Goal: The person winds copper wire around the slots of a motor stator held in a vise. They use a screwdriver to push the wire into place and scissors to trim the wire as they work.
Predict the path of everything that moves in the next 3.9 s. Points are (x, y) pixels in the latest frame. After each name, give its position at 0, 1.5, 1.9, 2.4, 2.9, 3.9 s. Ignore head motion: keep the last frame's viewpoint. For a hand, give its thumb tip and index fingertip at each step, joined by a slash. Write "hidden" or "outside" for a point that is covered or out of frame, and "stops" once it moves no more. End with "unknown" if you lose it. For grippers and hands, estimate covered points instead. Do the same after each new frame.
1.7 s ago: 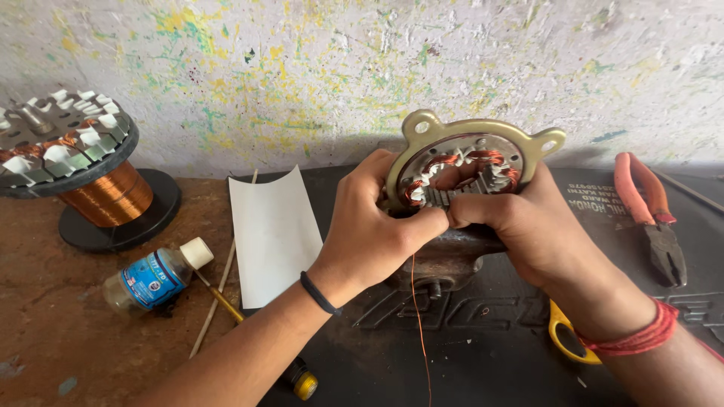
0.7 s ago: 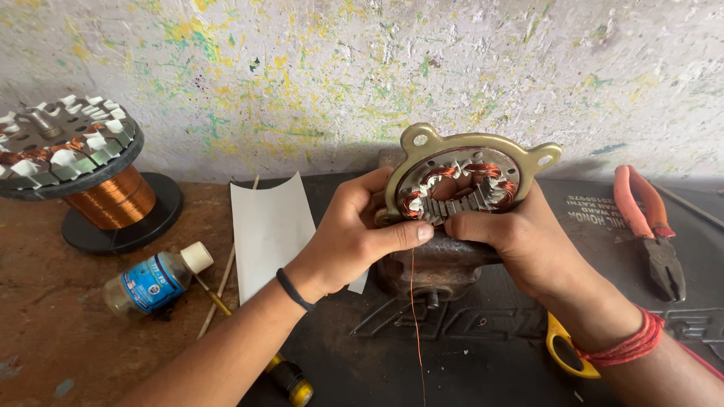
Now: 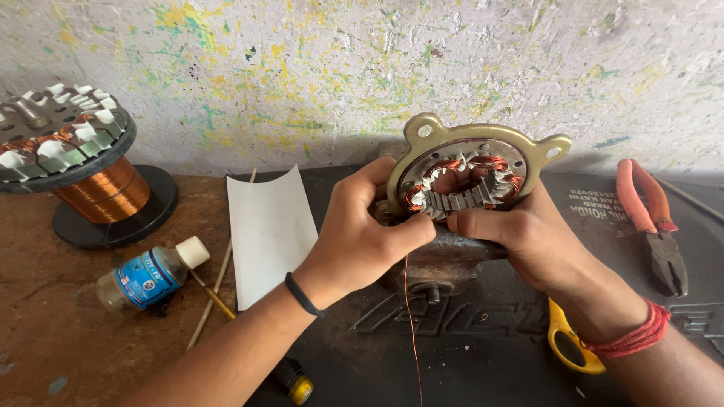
right hand: (457, 221)/(443, 178) (442, 225)/(441, 157) (538, 161)/(553, 129) (454, 319)/(419, 300) (607, 135)/(601, 160) (510, 158)/(466, 162)

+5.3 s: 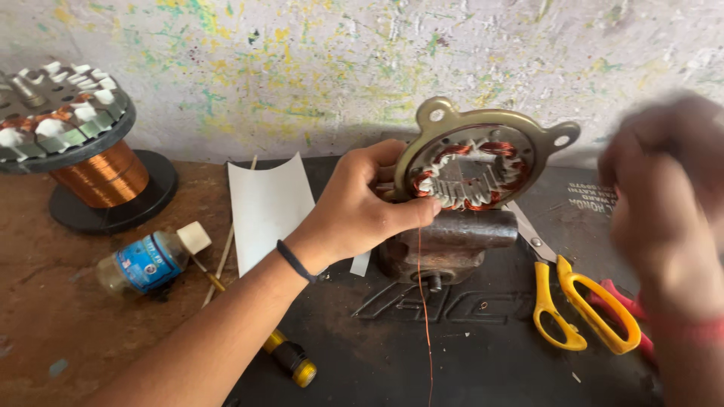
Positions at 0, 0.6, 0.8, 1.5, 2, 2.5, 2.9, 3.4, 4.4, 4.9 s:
yellow-handled screwdriver: (260, 326) (269, 341) (272, 342) (408, 348) (567, 313) (533, 303) (530, 296) (500, 290) (494, 300) (490, 299)
loose strand of copper wire: (425, 311) (404, 278) (401, 273) (413, 266) (417, 308) (417, 310) (418, 309) (420, 310) (423, 313) (423, 314)
right hand: (595, 153)/(592, 126) (328, 401)/(277, 364) outside/(294, 398) (442, 390)/(462, 322) (543, 331)/(556, 328) (527, 327)/(547, 317) (518, 312)/(537, 311) (468, 339)/(485, 311) (459, 366)/(477, 347) (457, 351)/(477, 344)

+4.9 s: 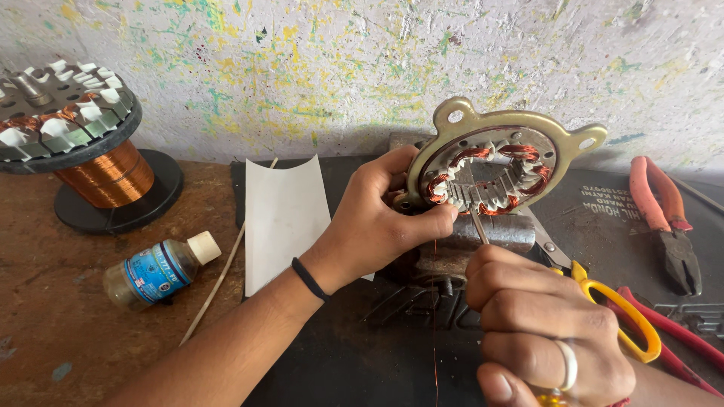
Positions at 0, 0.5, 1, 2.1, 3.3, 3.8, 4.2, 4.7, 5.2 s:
yellow-handled screwdriver: (511, 311) (504, 320) (527, 326) (512, 318) (549, 311) (494, 315) (515, 313) (530, 315) (531, 313)
right hand: (474, 365)/(494, 357) (465, 325)/(477, 338) (479, 305)/(495, 328) (464, 334)/(493, 347) (520, 347)/(511, 332) (455, 314)/(465, 318) (480, 326)/(488, 330) outside/(536, 390) (475, 364)/(518, 367)

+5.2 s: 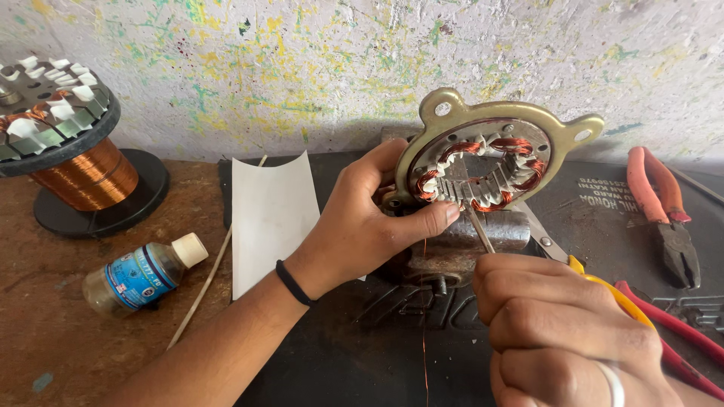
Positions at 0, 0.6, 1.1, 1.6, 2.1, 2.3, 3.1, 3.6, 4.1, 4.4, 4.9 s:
yellow-handled screwdriver: (520, 311) (509, 313) (513, 315) (524, 317) (539, 320) (512, 319) (511, 319) (473, 317) (521, 311) (566, 309) (501, 317)
loose strand of copper wire: (424, 319) (420, 320) (420, 321) (418, 320) (416, 321) (415, 322) (416, 324) (415, 281) (419, 319) (416, 321) (414, 326)
left hand: (449, 215)/(441, 181) (448, 212)/(432, 184) (448, 210)/(434, 183) (445, 209)/(437, 175) (446, 210)/(436, 173) (445, 210)/(431, 176) (445, 212)/(431, 184) (442, 219)/(431, 192) (443, 217)/(427, 194) (440, 217)/(427, 196) (437, 212)/(429, 187)
right hand: (464, 364)/(508, 366) (466, 338)/(480, 341) (468, 322)/(490, 337) (472, 307)/(501, 326) (500, 329)/(525, 350) (473, 317)/(510, 338) (475, 322)/(511, 343) outside/(500, 396) (471, 334)/(508, 363) (575, 347)/(550, 353) (453, 307)/(462, 314)

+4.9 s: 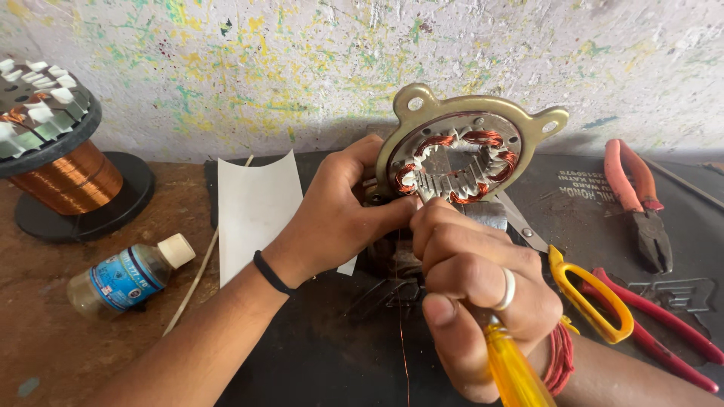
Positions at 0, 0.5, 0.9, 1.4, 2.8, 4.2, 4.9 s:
yellow-handled screwdriver: (480, 303) (618, 311) (585, 262) (554, 216) stops
loose strand of copper wire: (400, 317) (400, 311) (415, 309) (413, 315) (406, 309) (468, 304) (447, 300)
left hand: (420, 205)/(412, 182) (425, 215)/(415, 185) (416, 196)/(418, 168) (430, 204)/(416, 181) (418, 201)/(411, 176) (428, 205)/(420, 179) (428, 205)/(420, 175)
right hand: (432, 293)/(442, 300) (578, 323)/(564, 302) (551, 139)/(568, 139) (550, 158)/(554, 133) (413, 265)/(409, 250) (462, 212)/(472, 191) (458, 191)/(466, 172)

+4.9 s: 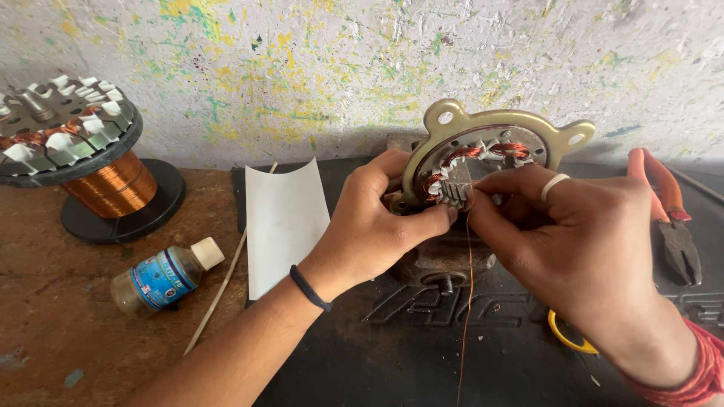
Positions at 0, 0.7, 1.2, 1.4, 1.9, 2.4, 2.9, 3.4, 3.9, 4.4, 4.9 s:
loose strand of copper wire: (468, 308) (468, 307) (469, 307) (470, 308) (472, 308) (471, 309) (479, 311) (468, 314) (463, 312) (461, 312) (450, 313)
right hand: (479, 200)/(488, 182) (489, 207)/(487, 182) (483, 198)/(492, 174) (484, 204)/(490, 187) (485, 207)/(484, 185) (486, 259)/(500, 253) (473, 270)/(495, 284) (474, 224)/(479, 203) (464, 218)/(483, 193) (471, 230)/(462, 188) (454, 239)/(461, 186)

